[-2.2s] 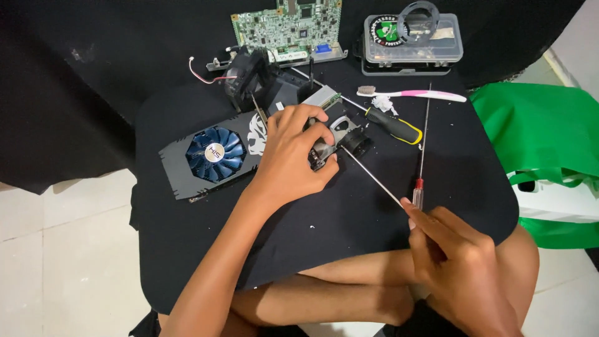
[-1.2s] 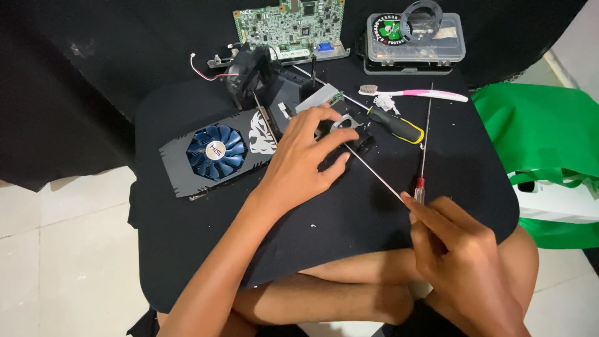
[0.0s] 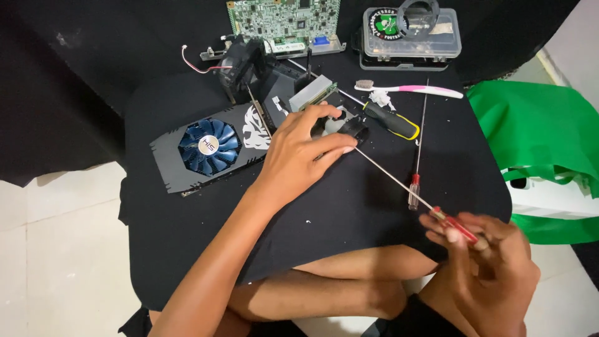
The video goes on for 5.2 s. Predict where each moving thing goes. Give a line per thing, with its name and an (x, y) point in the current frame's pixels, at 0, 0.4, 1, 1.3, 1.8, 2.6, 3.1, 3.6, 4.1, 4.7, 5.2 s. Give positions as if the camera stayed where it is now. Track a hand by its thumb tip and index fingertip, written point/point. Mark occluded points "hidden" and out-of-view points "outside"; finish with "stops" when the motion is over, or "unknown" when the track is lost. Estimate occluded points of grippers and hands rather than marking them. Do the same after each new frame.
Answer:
long red-handled screwdriver: (412, 194) (412, 187) (418, 178) (420, 181) (415, 187) (411, 190) (412, 191) (418, 178) (417, 176) (425, 178) (420, 182)
left hand: (349, 143)/(352, 141) (352, 147)/(342, 121) (351, 148)/(328, 137) (351, 148)/(328, 138) (352, 148)/(327, 138) (353, 148)/(326, 138) (352, 147)/(326, 138) (353, 147)/(328, 136) (353, 147)/(328, 136) (337, 141)/(357, 141) (344, 141)/(354, 142)
right hand: (454, 230)/(462, 222) (452, 230)/(458, 223) (461, 215)/(476, 200) (469, 213)/(476, 216) (452, 224)/(469, 217) (451, 222)/(448, 220) (452, 225)/(451, 230) (474, 202)/(466, 230) (476, 191)/(471, 238) (471, 196)/(484, 221) (469, 222)/(474, 208)

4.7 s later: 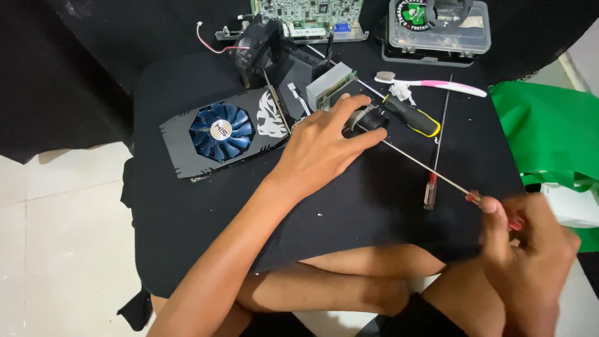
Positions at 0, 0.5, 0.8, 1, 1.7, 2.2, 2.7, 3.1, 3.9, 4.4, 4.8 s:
long red-handled screwdriver: (443, 178) (438, 182) (436, 183) (435, 187) (440, 183) (439, 177) (434, 181) (443, 178) (438, 171) (445, 173) (440, 177)
left hand: (354, 134)/(376, 135) (362, 135)/(373, 137) (366, 134)/(373, 141) (366, 134)/(372, 140) (366, 132)/(374, 138) (352, 129)/(374, 131) (357, 131)/(377, 130) (360, 132)/(389, 131) (367, 144)/(369, 93) (364, 144)/(359, 98) (365, 144)/(359, 103)
right hand: (490, 199)/(501, 225) (489, 226)/(495, 212) (504, 211)/(480, 205) (465, 229)/(489, 211) (482, 219)/(489, 205) (465, 226)/(504, 189) (467, 219)/(492, 178) (492, 197)/(479, 217) (496, 192)/(480, 190) (488, 214)/(507, 195) (477, 214)/(496, 194)

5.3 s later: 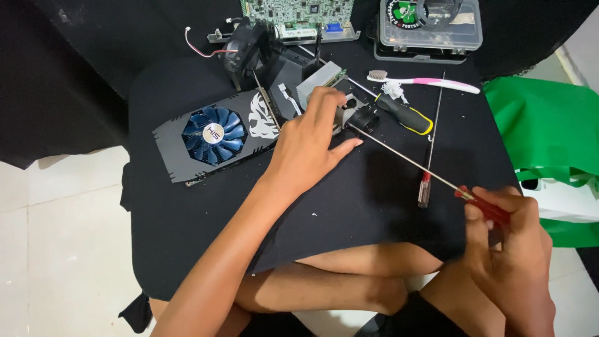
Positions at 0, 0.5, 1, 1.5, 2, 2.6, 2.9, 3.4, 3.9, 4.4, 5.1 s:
long red-handled screwdriver: (431, 173) (429, 177) (422, 178) (428, 174) (433, 171) (439, 167) (436, 169) (430, 170) (436, 182) (490, 26) (410, 71)
left hand: (359, 141)/(338, 106) (358, 141)/(343, 109) (359, 142)/(345, 104) (364, 141)/(344, 102) (368, 136)/(345, 103) (368, 137)/(348, 96) (366, 138)/(347, 97) (365, 138)/(349, 102) (366, 136)/(356, 98) (359, 135)/(362, 108) (358, 141)/(341, 107)
right hand: (470, 210)/(486, 193) (466, 216)/(485, 197) (460, 227)/(477, 201) (471, 216)/(485, 198) (469, 207)/(485, 199) (481, 205)/(501, 190) (490, 184)/(480, 226) (476, 203)/(491, 208) (481, 216)/(471, 200) (488, 97)/(485, 93) (440, 105)/(439, 107)

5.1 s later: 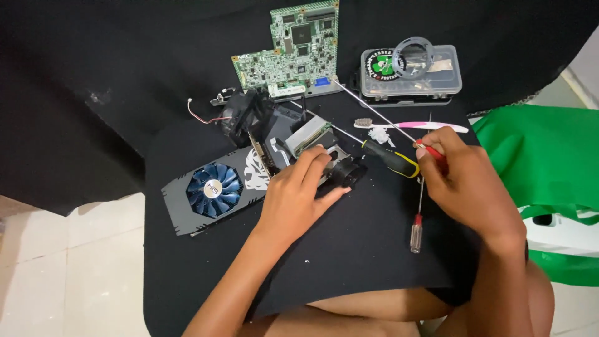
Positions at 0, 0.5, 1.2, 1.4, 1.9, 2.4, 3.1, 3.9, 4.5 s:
long red-handled screwdriver: (389, 123) (388, 127) (381, 135) (380, 137) (380, 138) (379, 143) (363, 144) hidden hidden
left hand: (347, 189)/(327, 159) (349, 187)/(332, 139) (348, 187)/(330, 160) (348, 187)/(333, 145) (347, 188)/(331, 156) (334, 176)/(326, 161) (359, 182)/(327, 166) (318, 178)/(302, 146) (334, 168)/(313, 146)
right hand: (422, 153)/(422, 154) (417, 157)/(419, 154) (413, 163)/(415, 162) (413, 164)/(413, 161) (413, 164)/(415, 165) (415, 167)/(415, 168) (398, 171)/(409, 170) (314, 176)/(312, 137) (310, 168)/(318, 138)

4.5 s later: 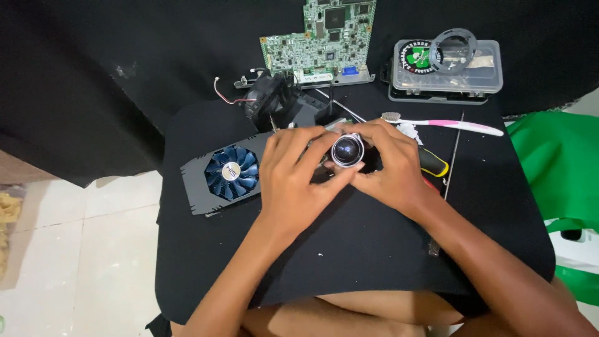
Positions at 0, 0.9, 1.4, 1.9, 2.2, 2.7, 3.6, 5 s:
projector lens assembly with metal housing: (339, 154) (339, 155) (339, 156) (330, 152) (330, 150) (332, 153) (327, 149) (318, 125)
left hand: (358, 160)/(339, 136) (354, 169)/(349, 140) (356, 167)/(339, 141) (327, 183)/(326, 119) (326, 184)/(323, 118) (326, 184)/(327, 119) (318, 172)/(326, 120) (325, 149)/(285, 90)
right hand: (332, 159)/(344, 128) (341, 157)/(344, 131) (341, 156)/(340, 129) (333, 159)/(339, 128) (335, 161)/(337, 129) (332, 164)/(340, 129) (333, 159)/(350, 128) (336, 164)/(352, 90)

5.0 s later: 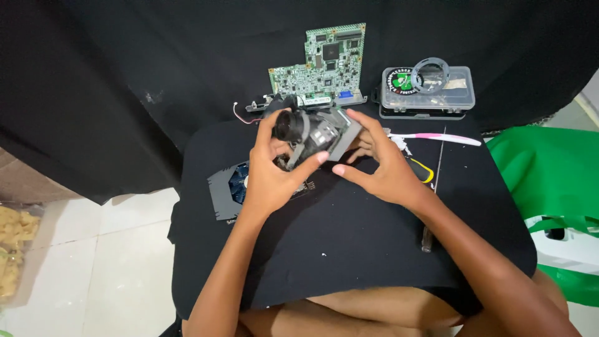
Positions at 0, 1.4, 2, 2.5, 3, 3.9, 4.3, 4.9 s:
projector lens assembly with metal housing: (318, 137) (348, 193) (344, 197) (347, 197) (347, 197) (352, 184) stops
left hand: (325, 155)/(291, 108) (307, 181)/(294, 144) (308, 173)/(291, 144) (331, 164)/(337, 153) (351, 214)/(361, 166) (368, 194)/(345, 149) (340, 166)/(351, 150) (361, 216)/(369, 182)
right hand: (335, 170)/(346, 108) (353, 158)/(346, 149) (344, 170)/(339, 162) (353, 150)/(348, 136) (450, 111)/(436, 108) (412, 165)/(414, 157) (408, 173)/(425, 160) (402, 186)/(412, 188)

